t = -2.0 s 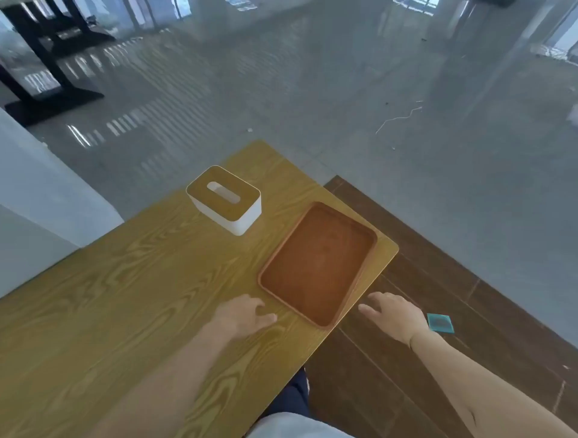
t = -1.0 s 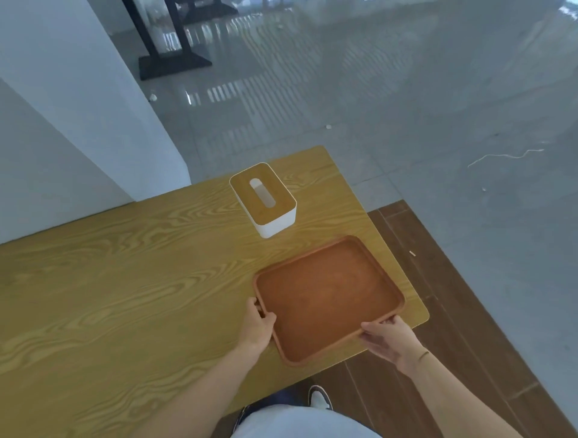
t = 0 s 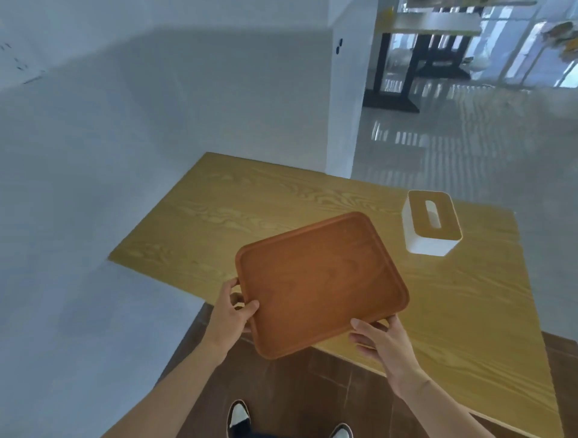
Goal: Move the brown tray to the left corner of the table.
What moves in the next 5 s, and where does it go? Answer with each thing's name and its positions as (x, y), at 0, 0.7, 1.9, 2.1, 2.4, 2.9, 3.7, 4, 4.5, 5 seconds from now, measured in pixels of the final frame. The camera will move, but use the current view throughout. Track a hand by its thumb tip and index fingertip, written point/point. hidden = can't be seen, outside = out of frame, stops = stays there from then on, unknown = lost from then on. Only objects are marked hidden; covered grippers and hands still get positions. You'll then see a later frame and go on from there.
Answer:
brown rectangular tray: (321, 282) (219, 264) (283, 207) (283, 203) (286, 203) (285, 200) (286, 198) (289, 191) (289, 186) (287, 186)
left hand: (258, 303)/(244, 280) (163, 282)/(155, 264) (244, 201)/(245, 191) (248, 197)/(249, 187) (252, 196)/(253, 188) (251, 197)/(250, 188) (249, 215)/(246, 190) (253, 207)/(249, 184) (254, 203)/(250, 180) (251, 202)/(248, 179)
right hand: (351, 320)/(366, 305) (243, 294)/(260, 284) (290, 231)/(291, 237) (289, 226)/(289, 231) (290, 226)/(289, 232) (294, 223)/(290, 237) (302, 224)/(326, 214) (304, 216)/(327, 205) (304, 209)/(326, 199) (301, 209)/(323, 198)

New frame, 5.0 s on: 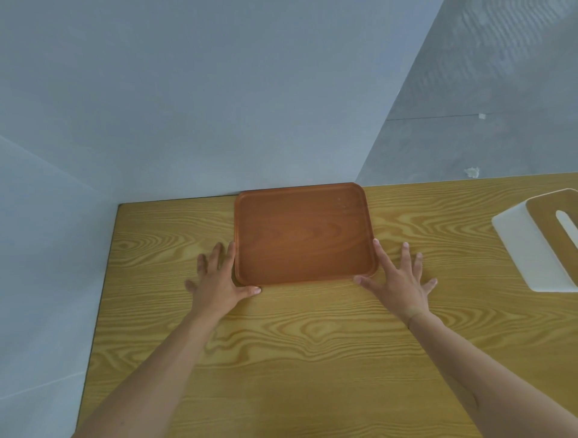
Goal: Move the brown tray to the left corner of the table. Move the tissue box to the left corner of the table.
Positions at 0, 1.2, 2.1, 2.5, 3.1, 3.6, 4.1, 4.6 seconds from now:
white tissue box with wooden lid: (551, 241) (551, 241) (551, 241) (551, 241) (554, 239) (538, 239) (542, 282) outside
left hand: (261, 289)/(230, 242) outside/(403, 396) outside/(530, 409) (510, 342)/(510, 300) (519, 236)/outside (506, 240)/outside (538, 325)/(554, 245) outside
right hand: (355, 277)/(376, 240) outside outside outside (576, 271)/outside (544, 275)/outside outside outside

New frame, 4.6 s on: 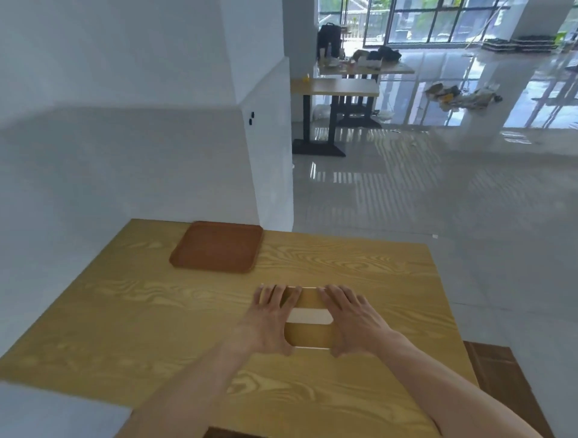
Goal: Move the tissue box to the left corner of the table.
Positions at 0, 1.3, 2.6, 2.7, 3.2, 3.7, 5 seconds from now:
white tissue box with wooden lid: (309, 317) (44, 410) (81, 300) (82, 297) (89, 289) (87, 287) (113, 238)
left hand: (294, 355)/(298, 288) outside/(17, 383) (57, 328)/(75, 275) (59, 322)/(79, 271) (65, 311)/(89, 265) (68, 309)/(81, 272) (96, 255)/(106, 244)
right hand: (330, 352)/(320, 285) (78, 435)/(50, 363) (88, 325)/(96, 273) (87, 321)/(99, 271) (89, 313)/(105, 267) (80, 313)/(97, 272) (110, 264)/(118, 244)

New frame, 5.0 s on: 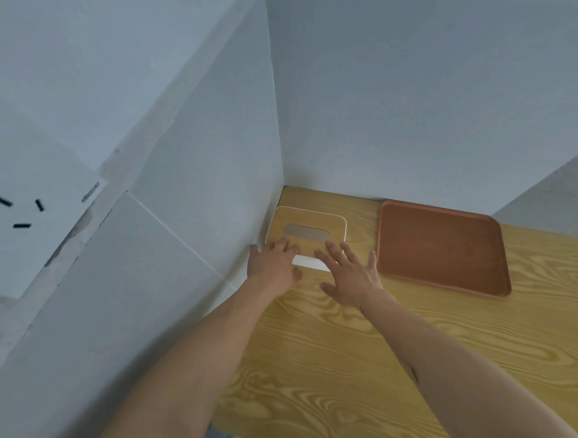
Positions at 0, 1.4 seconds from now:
white tissue box with wooden lid: (306, 236) (309, 191)
left hand: (297, 266)/(296, 242) (300, 221)/(298, 197)
right hand: (320, 281)/(317, 247) (322, 237)/(319, 203)

